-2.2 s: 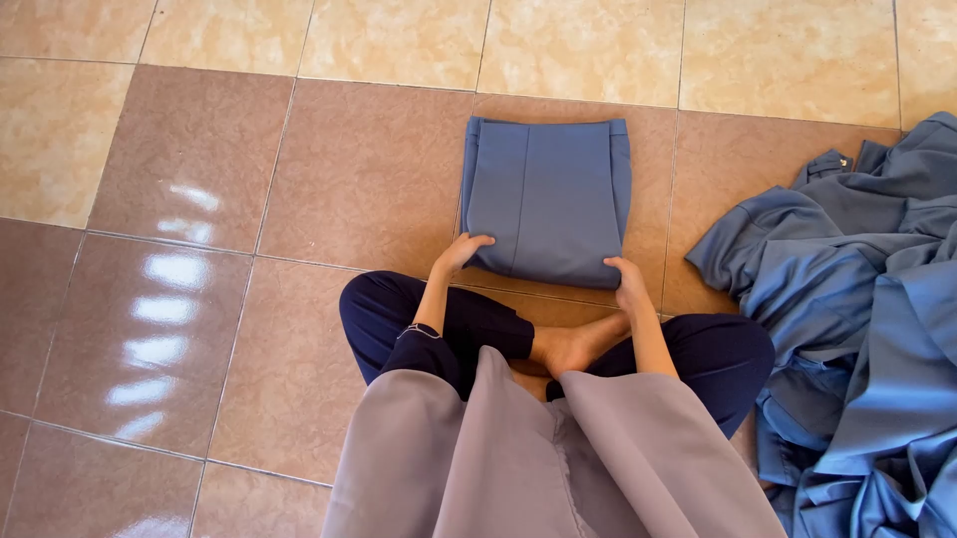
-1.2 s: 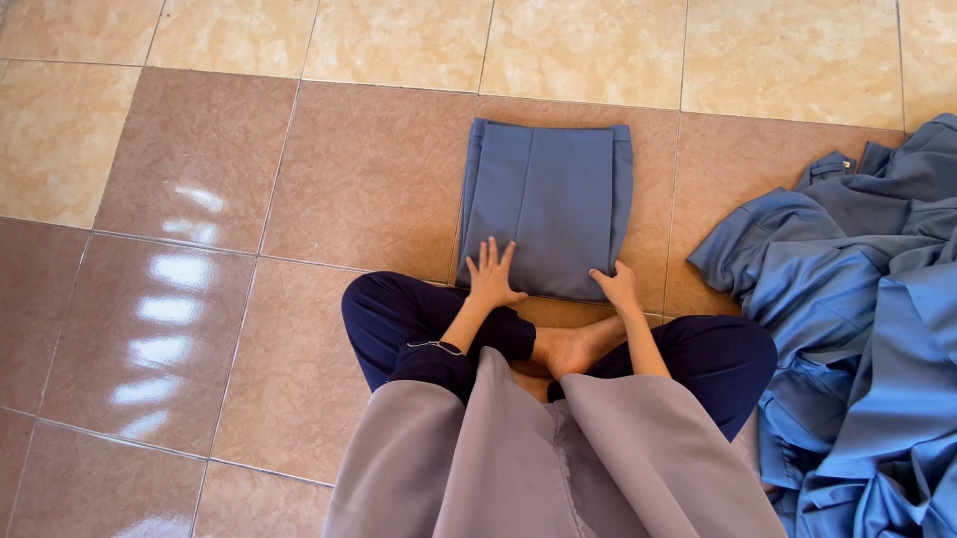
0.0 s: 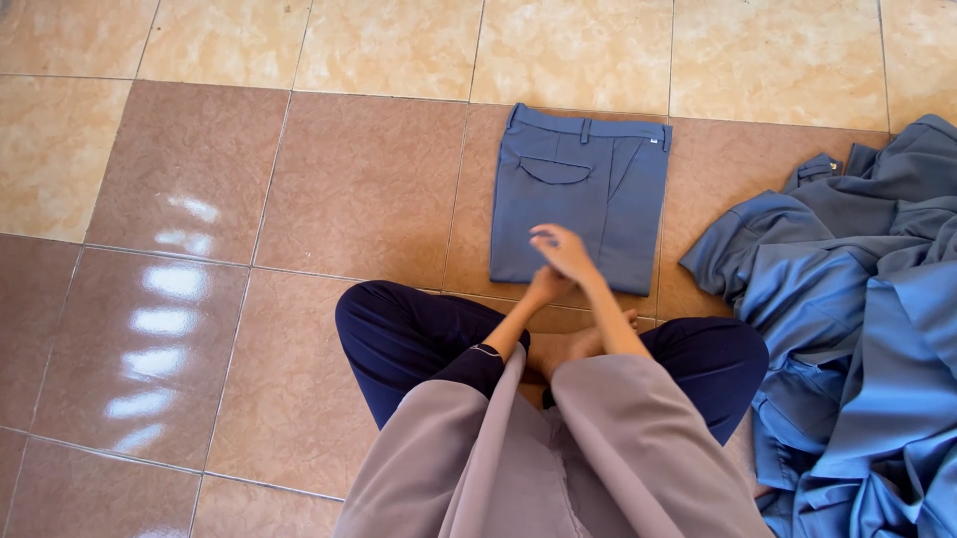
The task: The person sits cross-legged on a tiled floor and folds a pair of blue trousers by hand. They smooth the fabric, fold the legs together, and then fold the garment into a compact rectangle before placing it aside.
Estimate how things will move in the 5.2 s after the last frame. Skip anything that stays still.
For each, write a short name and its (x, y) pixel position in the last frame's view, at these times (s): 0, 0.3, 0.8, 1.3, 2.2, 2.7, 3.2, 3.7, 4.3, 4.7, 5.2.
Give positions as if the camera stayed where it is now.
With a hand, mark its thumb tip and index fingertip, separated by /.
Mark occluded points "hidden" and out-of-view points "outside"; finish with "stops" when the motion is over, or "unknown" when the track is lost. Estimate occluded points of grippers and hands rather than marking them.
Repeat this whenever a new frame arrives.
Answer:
folded blue trousers: (580, 203) (576, 203) (557, 204) (551, 212) (565, 234) (516, 211) (332, 271) (192, 418) (267, 442) (273, 434) (273, 434)
left hand: (559, 257)/(549, 238) (511, 254)/(489, 240) (494, 252)/(478, 238) (482, 253)/(473, 250) (507, 219)/(504, 217) (425, 227)/(434, 241) (220, 363)/(238, 373) outside (288, 512)/(252, 535) (279, 516)/outside (290, 455)/(255, 465)
right hand: (531, 239)/(529, 230) (638, 267)/(663, 260) (609, 262)/(621, 252) (606, 260)/(612, 253) (617, 239)/(626, 235) (585, 223)/(597, 207) (412, 252)/(416, 226) (249, 356)/(246, 329) (329, 392)/(312, 366) (306, 404)/(281, 370) (306, 435)/(286, 413)

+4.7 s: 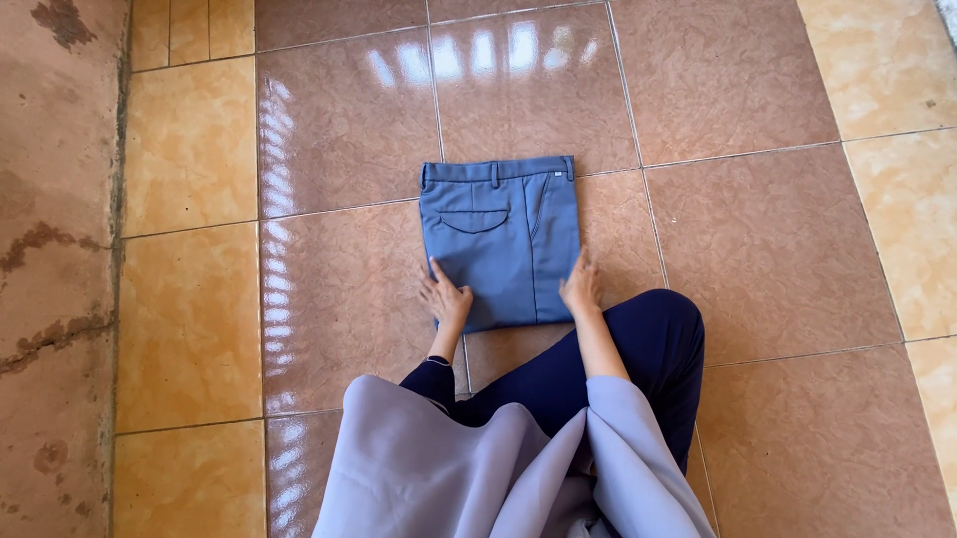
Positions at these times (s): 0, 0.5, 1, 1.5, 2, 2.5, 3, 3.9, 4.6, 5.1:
left hand: (462, 291)/(428, 256) (517, 284)/(497, 253) (530, 283)/(509, 255) (600, 254)/(589, 217) (785, 357)/(803, 315) outside outside outside outside outside
right hand: (561, 280)/(585, 247) (532, 289)/(542, 260) (536, 284)/(548, 258) (644, 251)/(676, 227) (845, 404)/(899, 407) outside outside outside outside outside

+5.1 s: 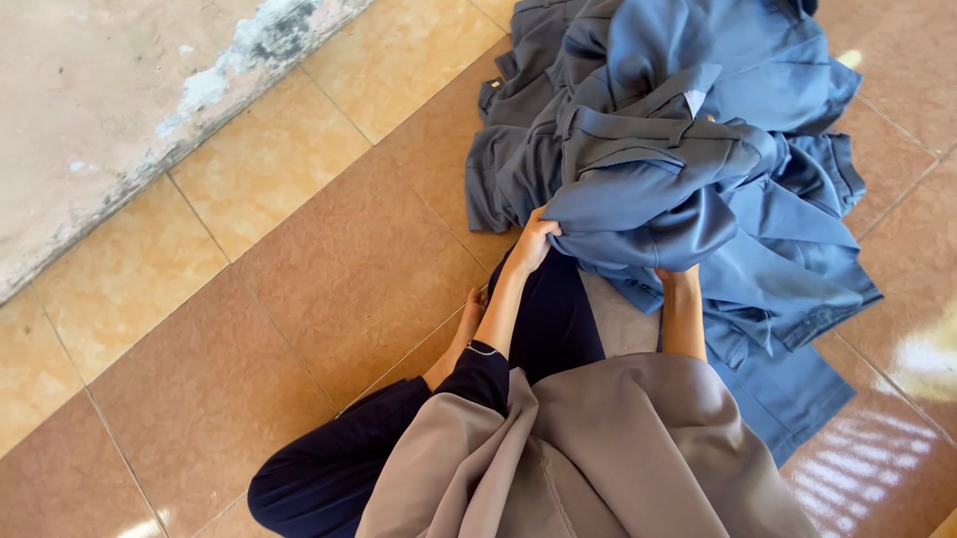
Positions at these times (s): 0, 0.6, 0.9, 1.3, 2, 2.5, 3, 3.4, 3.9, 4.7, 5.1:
blue trousers: (658, 172) (430, 161) (287, 238) (296, 313) (298, 320) (298, 320) (315, 316) (314, 317) (316, 317) (302, 325) (302, 327)
left hand: (559, 238)/(561, 228) (388, 272)/(382, 269) (307, 339)/(298, 330) (287, 357)/(265, 379) (360, 346)/(293, 356) (322, 344)/(304, 354) (311, 380)/(305, 379) (308, 377)/(304, 379) (316, 372)/(304, 377) (328, 366)/(318, 369) (313, 372)/(309, 371)
right hand: (600, 244)/(660, 200) (416, 238)/(427, 191) (332, 272)/(328, 242) (391, 311)/(372, 296) (360, 265)/(358, 259) (326, 339)/(328, 336) (336, 290)/(348, 274) (331, 274)/(326, 274) (322, 278)/(348, 260) (315, 402)/(296, 382) (297, 377)/(252, 343)

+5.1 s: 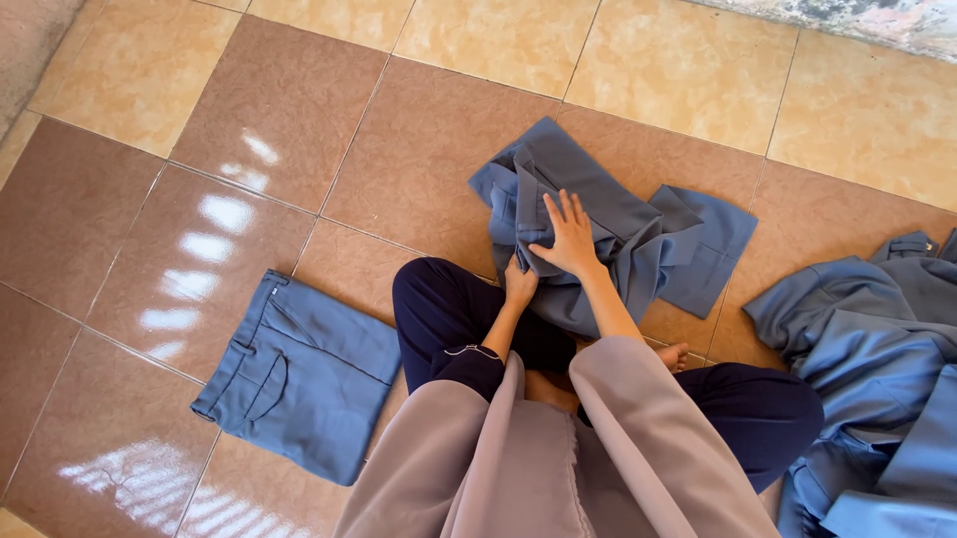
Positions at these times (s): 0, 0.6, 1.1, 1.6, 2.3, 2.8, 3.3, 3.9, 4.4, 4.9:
blue trousers: (598, 236) (597, 240) (610, 220) (602, 235) (583, 221) (571, 223) (560, 226) (735, 134) (637, 222) (641, 223)
left hand: (537, 256)/(528, 248) (524, 249)/(515, 241) (507, 202)/(488, 195) (517, 181)/(497, 167) (475, 167)/(423, 139) (463, 169)/(413, 138) (438, 173)/(406, 148) (486, 140)/(478, 94) (464, 218)/(427, 199) (583, 299)/(596, 269)
right hand: (532, 248)/(545, 194) (651, 199)/(640, 206) (704, 154)/(696, 159) (526, 231)/(515, 196) (615, 259)/(606, 260) (619, 289)/(606, 277) (618, 298)/(619, 287) (955, 236)/outside (644, 303)/(642, 297) (645, 297)/(643, 286)

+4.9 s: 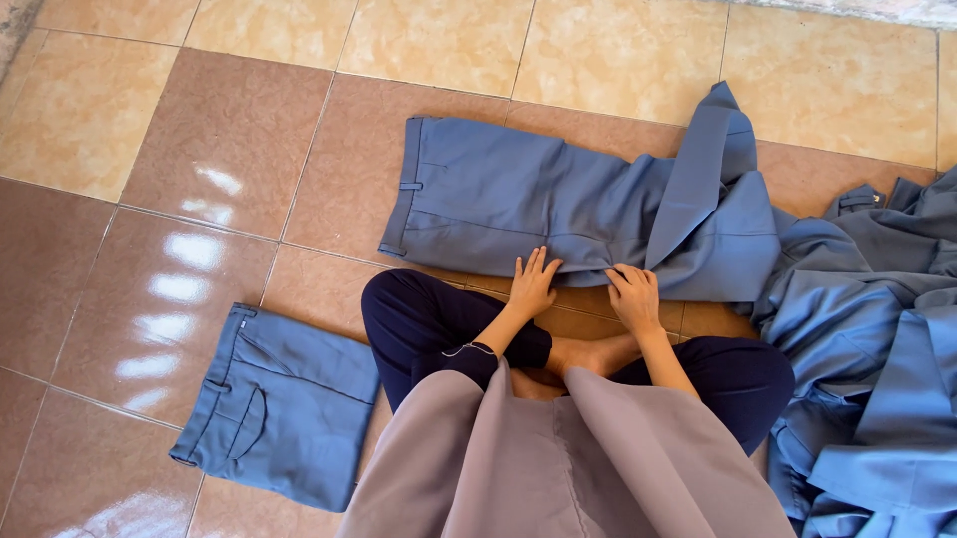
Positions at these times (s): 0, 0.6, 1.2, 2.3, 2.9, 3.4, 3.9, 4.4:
blue trousers: (598, 209) (597, 211) (588, 210) (480, 199) (508, 236) (541, 206) (560, 203) (560, 151)
left hand: (553, 291)/(561, 260) (566, 289)/(575, 279) (515, 235)/(516, 234) (377, 127)/(370, 123) (399, 169)/(387, 170) (440, 198)/(426, 195) (446, 164)/(429, 171) (364, 172)/(363, 162)
right hand: (611, 281)/(608, 271) (598, 278)/(601, 272) (582, 280)/(582, 269) (670, 301)/(689, 297) (724, 277)/(722, 271) (884, 266)/(871, 257) (877, 226)/(867, 210) (846, 237)/(839, 224)

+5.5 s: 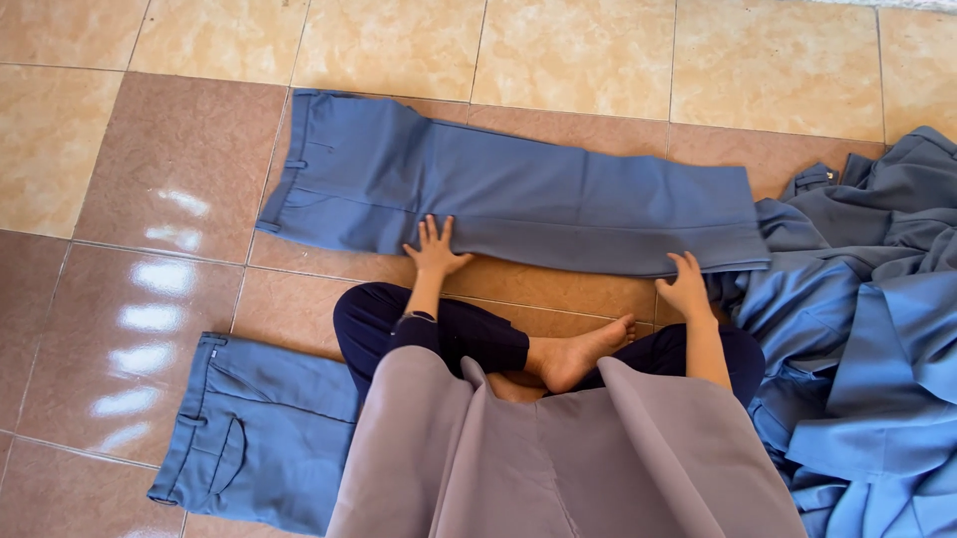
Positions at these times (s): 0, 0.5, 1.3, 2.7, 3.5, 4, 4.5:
blue trousers: (508, 194) (424, 186) (456, 191) (486, 198) (509, 202) (484, 199) (466, 197)
left hand: (472, 255)/(451, 217) (413, 249)/(388, 222) (443, 254)/(428, 225) (456, 261)/(448, 245) (467, 272)/(446, 229) (491, 254)/(483, 245) (556, 258)/(547, 241)
right hand: (657, 282)/(669, 254) (612, 290)/(611, 255) (671, 263)/(704, 265) (728, 275)/(734, 278) (772, 273)/(760, 285) (629, 253)/(640, 238) (557, 284)/(563, 271)

